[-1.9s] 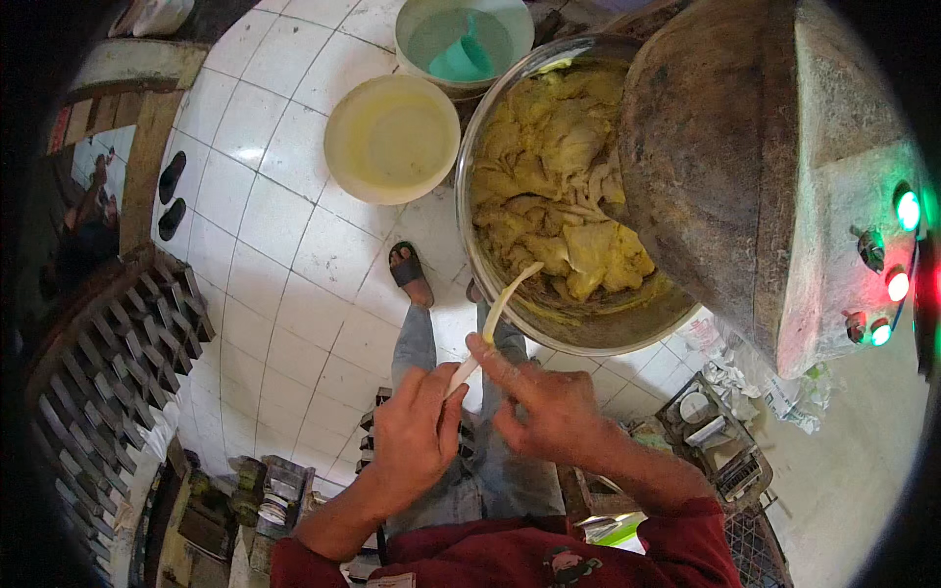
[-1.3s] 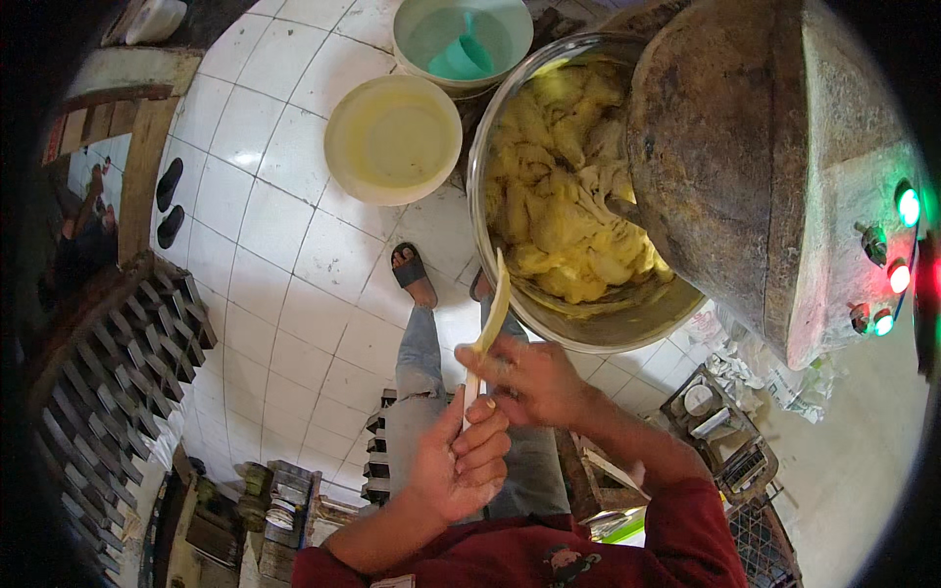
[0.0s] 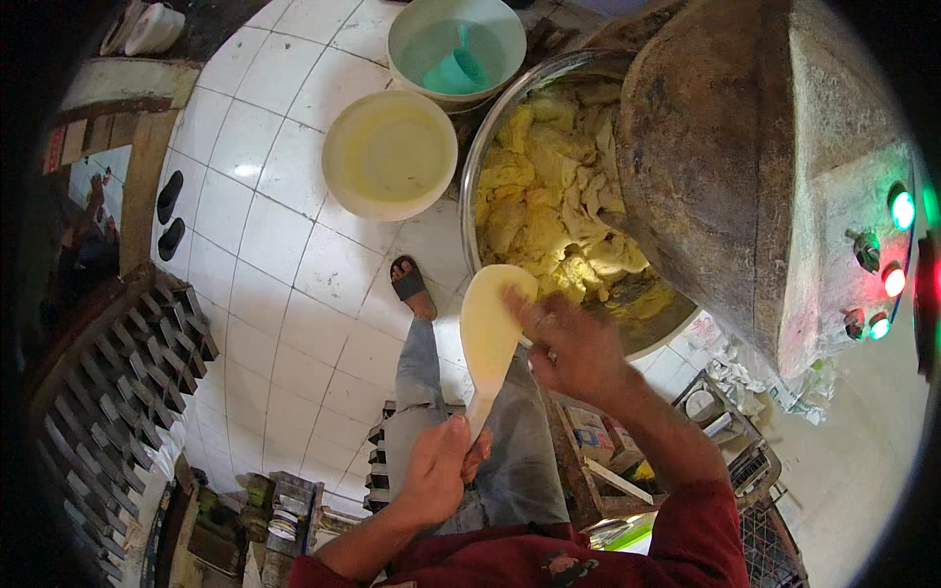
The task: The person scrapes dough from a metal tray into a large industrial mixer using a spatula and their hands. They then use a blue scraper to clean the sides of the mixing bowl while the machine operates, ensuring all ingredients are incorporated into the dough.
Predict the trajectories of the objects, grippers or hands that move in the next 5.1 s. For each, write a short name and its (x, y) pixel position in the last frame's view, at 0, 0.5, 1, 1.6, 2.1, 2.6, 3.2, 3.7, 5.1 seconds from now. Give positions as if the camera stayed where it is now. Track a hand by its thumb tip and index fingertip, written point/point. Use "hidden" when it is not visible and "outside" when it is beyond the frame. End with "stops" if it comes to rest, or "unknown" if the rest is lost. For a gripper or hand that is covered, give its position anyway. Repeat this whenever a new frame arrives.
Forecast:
plastic paddle spatula: (491, 338) (495, 354) (527, 374) (508, 334) (499, 336) (471, 351) (455, 358) (633, 471) (608, 580)
rectangular metal tray: (617, 532) (617, 532) (617, 532) (617, 532) (617, 532) (617, 532) (617, 532) (617, 532) (532, 566)
left hand: (455, 415)/(483, 449) (442, 418)/(473, 463) (474, 433)/(470, 437) (455, 406)/(460, 414) (445, 406)/(448, 408) (419, 414)/(420, 420) (416, 418)/(422, 425) (434, 396)/(422, 408) (588, 524)/(579, 517)
right hand: (541, 350)/(507, 290) (539, 360)/(530, 301) (549, 354)/(578, 258) (558, 419)/(563, 290) (533, 392)/(547, 297) (574, 286)/(584, 231) (586, 279)/(586, 231) (554, 394)/(583, 367) (473, 539)/(473, 541)

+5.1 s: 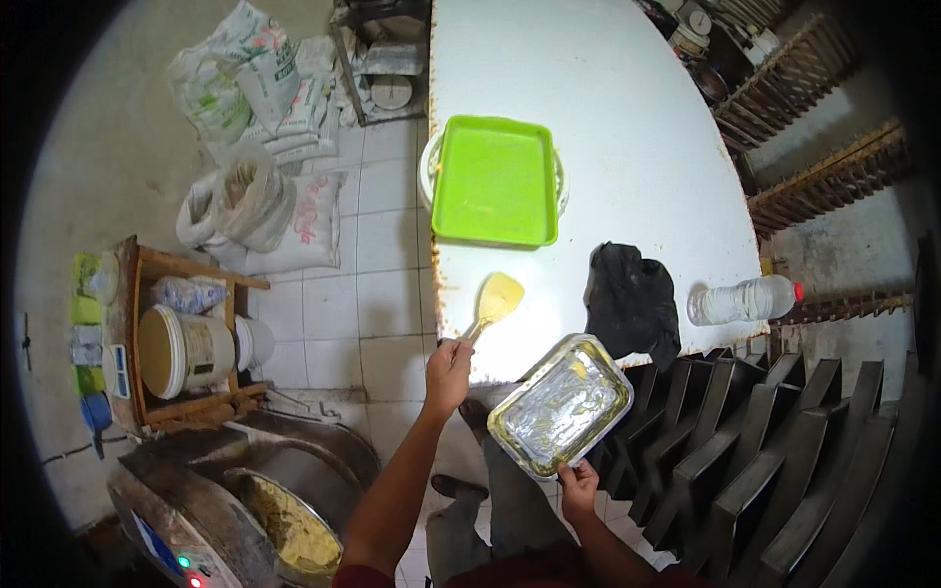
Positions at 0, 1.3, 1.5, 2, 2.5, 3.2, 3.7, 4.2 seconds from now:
plastic paddle spatula: (493, 304) outside outside hidden hidden hidden hidden hidden
rectangular metal tray: (560, 406) outside outside outside outside outside outside outside
left hand: (467, 342)/(469, 353) outside outside outside outside outside outside outside
right hand: (561, 464)/(564, 464) outside outside (368, 566)/(356, 583) (339, 549)/(335, 579) (327, 555)/(342, 587) (330, 563)/outside (312, 498)/(294, 496)

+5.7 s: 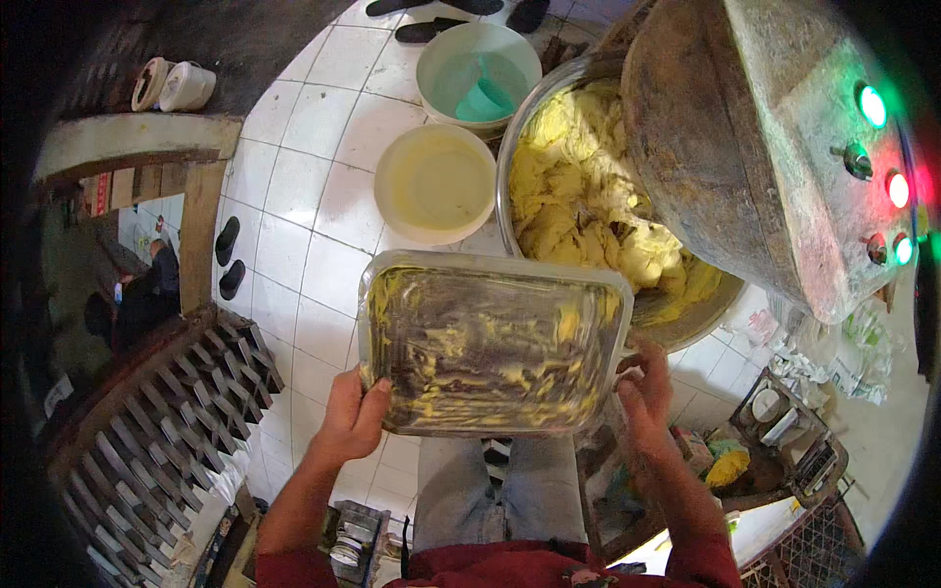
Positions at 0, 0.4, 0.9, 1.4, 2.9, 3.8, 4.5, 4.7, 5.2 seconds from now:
rectangular metal tray: (493, 345) (536, 321) (472, 283) (451, 260) (427, 302) (447, 361) (431, 381) (432, 387) (422, 398)
left hand: (388, 385)/(389, 387) (470, 424)/(467, 389) (424, 346)/(429, 326) (432, 357)/(414, 326) (387, 362)/(395, 340) (398, 389)/(393, 353) (399, 384)/(399, 343) (402, 377)/(395, 346) (385, 370)/(388, 349)
right hand: (612, 389)/(625, 343) (590, 371)/(589, 344) (533, 431)/(540, 383) (502, 447)/(512, 368) (557, 379)/(528, 343) (556, 345)/(525, 308) (548, 348)/(512, 330) (537, 334)/(497, 314) (554, 312)/(517, 260)

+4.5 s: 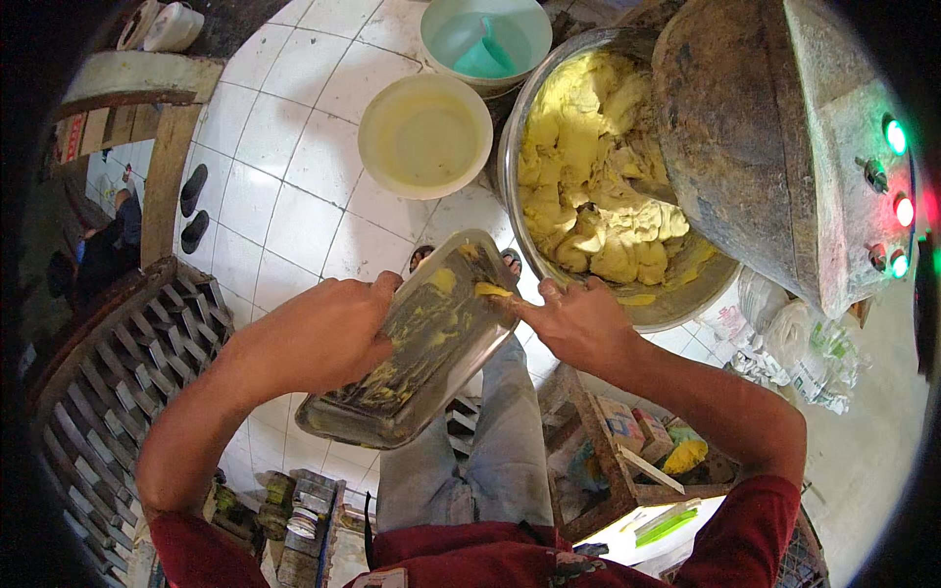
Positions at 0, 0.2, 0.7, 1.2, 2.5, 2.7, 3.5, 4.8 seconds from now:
rectangular metal tray: (415, 341) (416, 349) (403, 362) (388, 370) (431, 340) (438, 334) (435, 283) (368, 272)
left hand: (378, 344)/(379, 295) (382, 335)/(375, 299) (362, 327)/(365, 303) (322, 351)/(336, 335) (359, 360)/(363, 318) (366, 355)/(365, 315) (368, 316)/(373, 283) (314, 327)/(300, 311)
right hand: (541, 313)/(503, 291) (533, 296)/(490, 271) (551, 274)/(518, 213) (599, 216)/(606, 171) (554, 338)/(523, 291) (548, 362)/(515, 308) (498, 430)/(485, 366) (633, 276)/(630, 241)

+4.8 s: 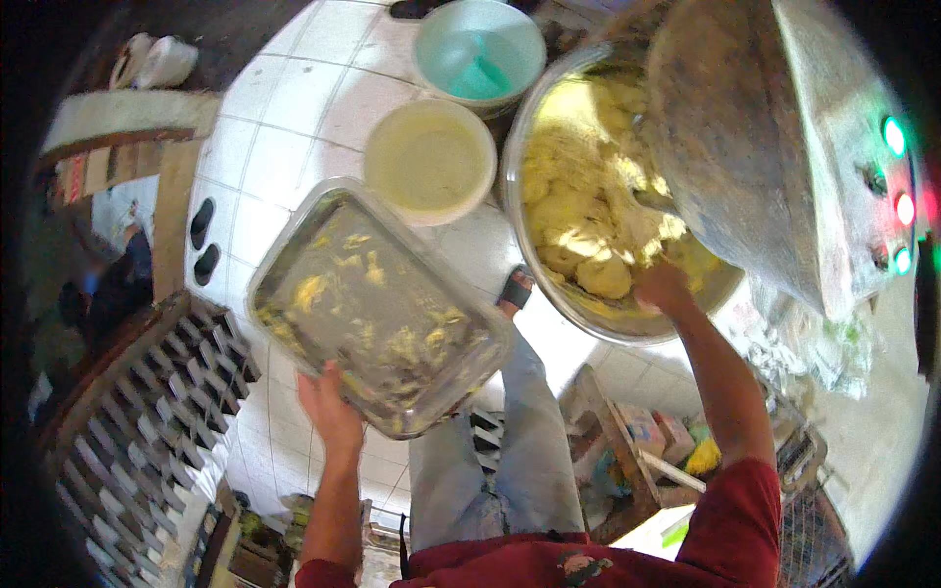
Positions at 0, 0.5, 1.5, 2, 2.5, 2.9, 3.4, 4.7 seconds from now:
rectangular metal tray: (378, 307) (445, 281) (442, 242) (452, 269) (442, 309) (443, 340) (405, 305) (418, 345)
left hand: (330, 365)/(315, 349) (363, 367)/(366, 331) (394, 355)/(389, 341) (382, 368)/(381, 354) (369, 373)/(366, 343) (370, 387)/(362, 349) (320, 374)/(309, 349) (320, 378)/(315, 349)
right hand: (640, 285)/(634, 250) (555, 314)/(545, 291) (486, 408)/(470, 349) (537, 359)/(524, 299) (581, 331)/(548, 286) (573, 304)/(532, 263) (559, 400)/(530, 339) (600, 301)/(590, 233)

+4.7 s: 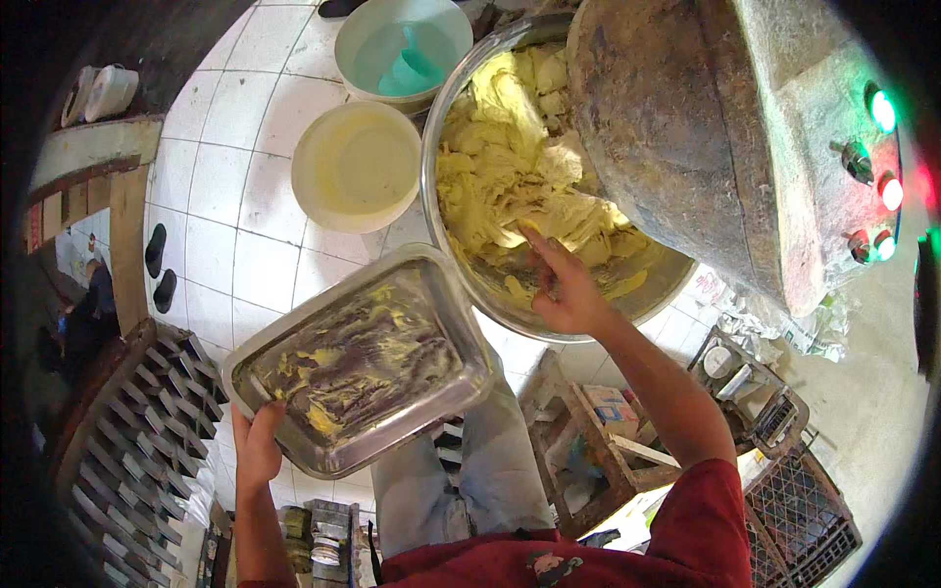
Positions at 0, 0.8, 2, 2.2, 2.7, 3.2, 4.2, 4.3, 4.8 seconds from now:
rectangular metal tray: (362, 362) (343, 324) (392, 305) (402, 303) (407, 305) (424, 307) (338, 302) (337, 309) (368, 325)
left hand: (272, 405)/(264, 377) (270, 388)/(266, 365) (322, 386)/(321, 345) (315, 383)/(319, 345) (329, 383)/(340, 347) (333, 389)/(342, 356) (259, 390)/(272, 366) (253, 394)/(269, 371) (270, 409)/(278, 387)
right hand: (544, 301)/(528, 231) (580, 287)/(584, 258) (400, 348)/(400, 258) (406, 379)/(398, 289) (379, 371)/(372, 292) (403, 410)/(384, 325) (570, 298)/(577, 248) (574, 269)/(579, 214) (584, 250)/(585, 232)

